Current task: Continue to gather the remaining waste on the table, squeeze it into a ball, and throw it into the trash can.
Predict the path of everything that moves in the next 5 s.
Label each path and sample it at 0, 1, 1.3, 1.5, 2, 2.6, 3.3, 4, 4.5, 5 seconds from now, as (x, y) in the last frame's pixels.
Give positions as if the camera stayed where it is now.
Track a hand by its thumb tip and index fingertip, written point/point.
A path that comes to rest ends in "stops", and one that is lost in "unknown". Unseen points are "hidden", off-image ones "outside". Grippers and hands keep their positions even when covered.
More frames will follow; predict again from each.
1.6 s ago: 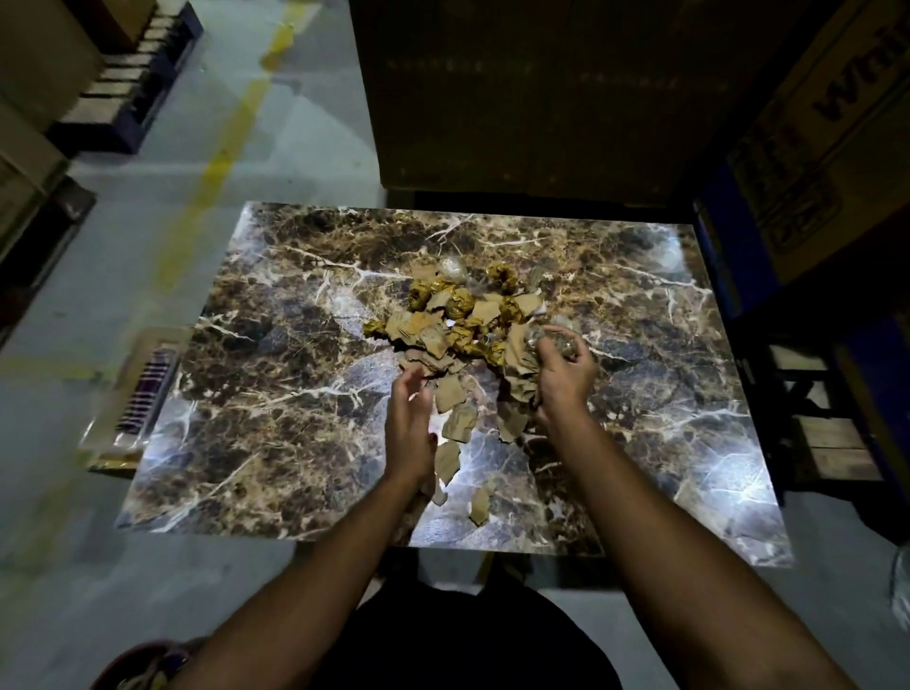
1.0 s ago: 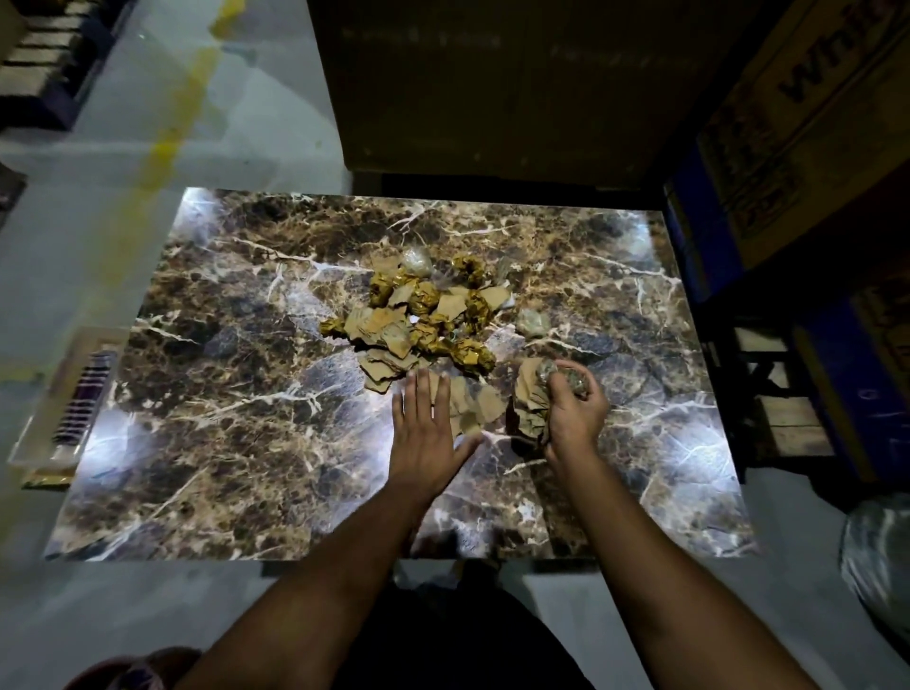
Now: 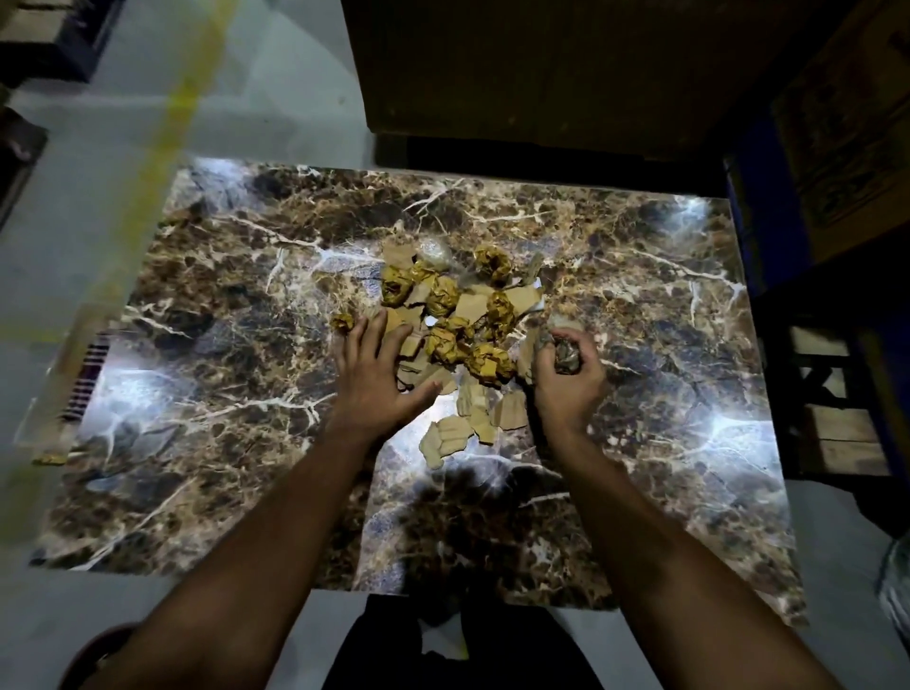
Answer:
first bunch of cardboard scraps and crumpled tape: (549, 359) (458, 341) (467, 343) (471, 345) (452, 342) (112, 490) outside outside outside (126, 684)
left hand: (439, 380)/(411, 323) (442, 322)/(444, 315) (458, 319)/(456, 322) (461, 326)/(455, 316) (438, 330)/(431, 294) (78, 502)/(35, 447) outside outside outside (135, 689)/outside
right hand: (550, 350)/(555, 329) (455, 324)/(466, 292) (469, 333)/(476, 295) (470, 348)/(473, 308) (452, 358)/(440, 314) (90, 521)/(48, 470) outside outside outside/(56, 688) outside/(100, 684)

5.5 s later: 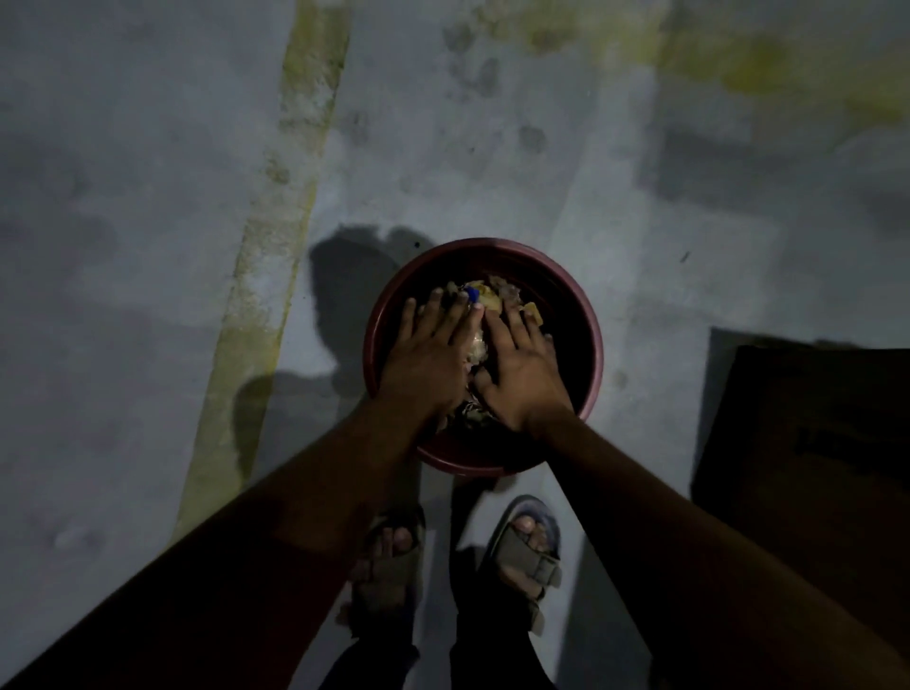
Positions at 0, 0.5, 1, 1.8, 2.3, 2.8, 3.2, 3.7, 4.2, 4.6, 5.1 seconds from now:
first bunch of cardboard scraps and crumpled tape: (481, 341) (490, 363) stops
left hand: (473, 357)/(476, 295) (498, 441)/(494, 242) unknown
right hand: (476, 368)/(494, 303) (596, 448)/(641, 273) unknown

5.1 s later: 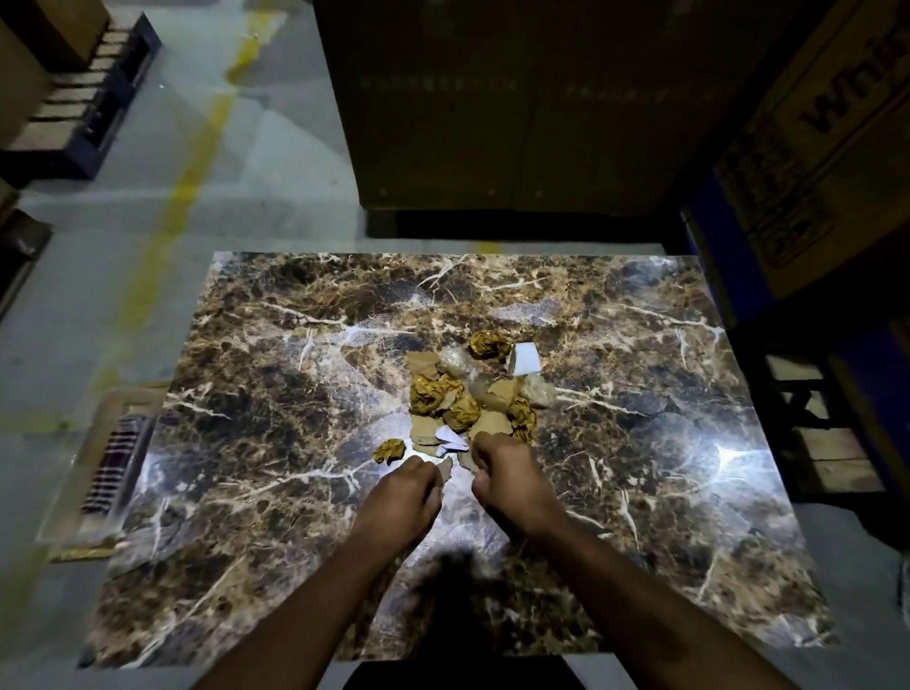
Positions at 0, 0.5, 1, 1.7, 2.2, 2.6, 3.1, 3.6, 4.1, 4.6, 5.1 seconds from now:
second bunch of cardboard scraps and crumpled tape: (469, 407) (458, 402) (473, 401) (469, 391) (455, 378) (460, 363) (441, 385) (173, 588) outside outside outside
left hand: (440, 485)/(437, 487) (442, 485)/(444, 460) (444, 438)/(419, 396) (465, 371)/(460, 349) (456, 361)/(458, 355) (486, 335)/(471, 330) (468, 351)/(462, 355) (172, 528)/(181, 517) outside outside outside
right hand: (492, 479)/(485, 470) (474, 418)/(465, 381) (575, 370)/(580, 351) (476, 377)/(467, 356) (465, 356)/(466, 339) (467, 331)/(456, 327) (461, 341)/(442, 336) (194, 499)/(177, 498) outside outside outside

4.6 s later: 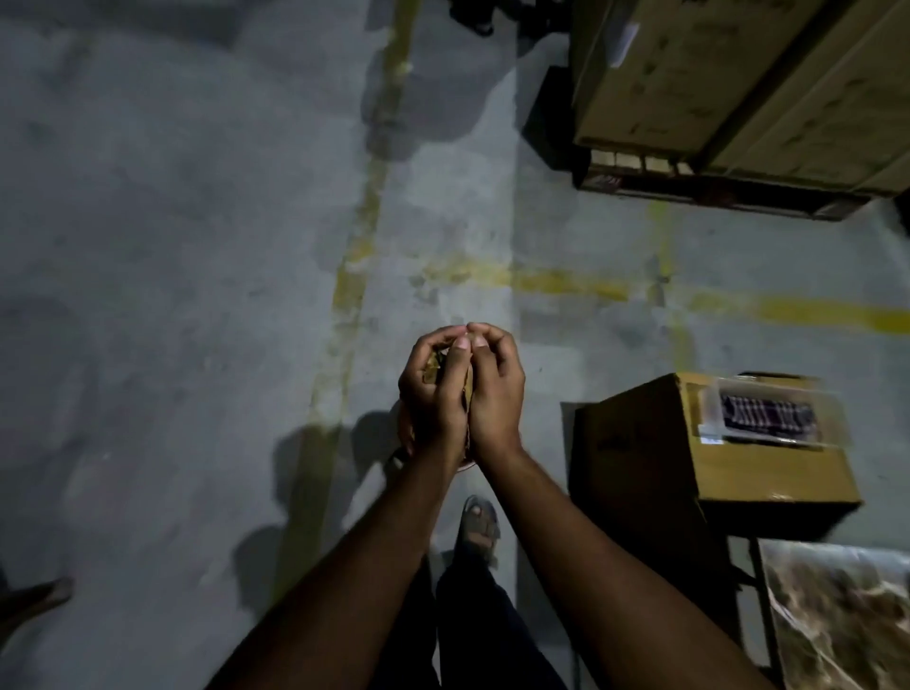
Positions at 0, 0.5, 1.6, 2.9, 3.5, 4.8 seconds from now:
second bunch of cardboard scraps and crumpled tape: (452, 373) (452, 396) (445, 416) hidden (582, 541) hidden
left hand: (459, 343)/(463, 337) (441, 376)/(443, 370) (438, 425)/(431, 404) (502, 403)/(492, 352) (868, 680)/(888, 590) outside
right hand: (477, 342)/(468, 334) (457, 374)/(449, 367) (442, 420)/(448, 399) (532, 397)/(554, 363) outside outside

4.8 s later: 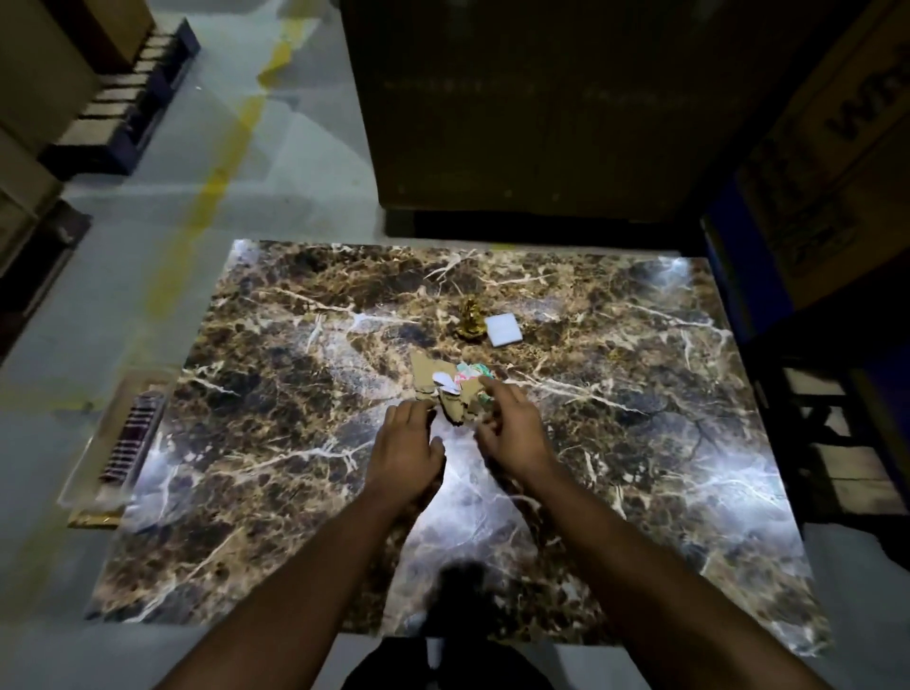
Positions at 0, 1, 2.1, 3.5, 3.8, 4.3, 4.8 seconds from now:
bunch of cardboard scraps, tape and white paper: (458, 373) (455, 372) (438, 374) (546, 389) (571, 402) (643, 414) (581, 368)
small flat cardboard scraps: hidden hidden hidden (480, 427) (502, 429) (484, 415) (451, 391)
left hand: (437, 438)/(432, 413) (444, 426)/(417, 370) (441, 373)/(443, 353) (459, 467)/(434, 394) (510, 449)/(480, 402) (476, 421)/(495, 410) (442, 351)/(461, 385)
right hand: (481, 423)/(482, 378) (500, 371)/(491, 360) (443, 366)/(446, 346) (532, 368)/(539, 363) (555, 377)/(562, 378) (628, 388)/(636, 386) (565, 333)/(582, 331)

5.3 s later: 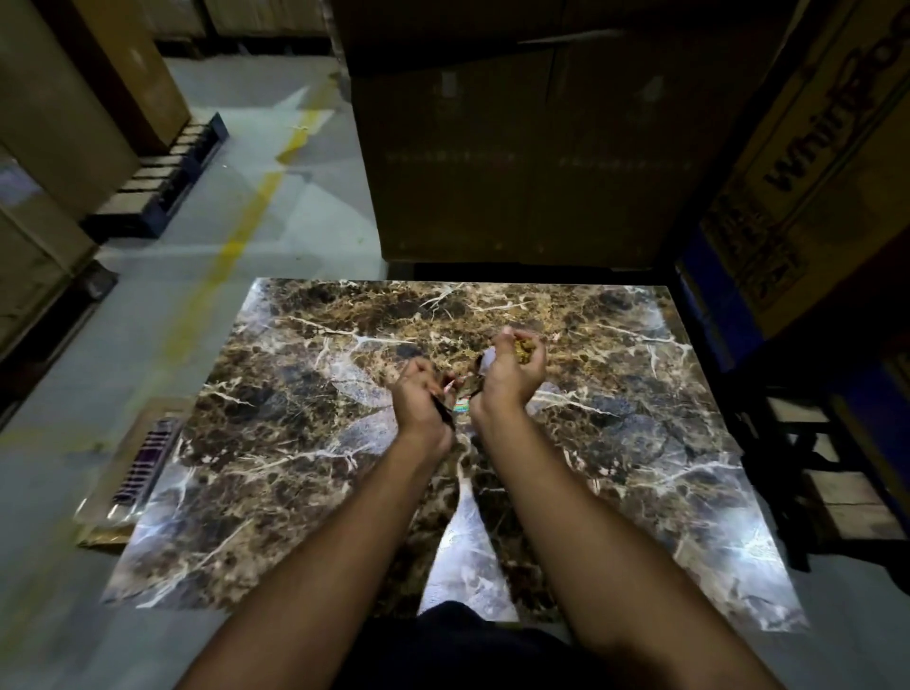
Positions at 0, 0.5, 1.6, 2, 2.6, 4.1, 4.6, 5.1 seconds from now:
bunch of cardboard scraps, tape and white paper: (506, 354) (380, 393) outside outside outside outside hidden hidden
left hand: (438, 389)/(433, 380) (357, 374)/(369, 360) outside outside outside outside outside/(889, 631) (886, 491)/(862, 454)
right hand: (504, 334)/(512, 334) (378, 376)/(374, 378) outside outside outside outside outside outside

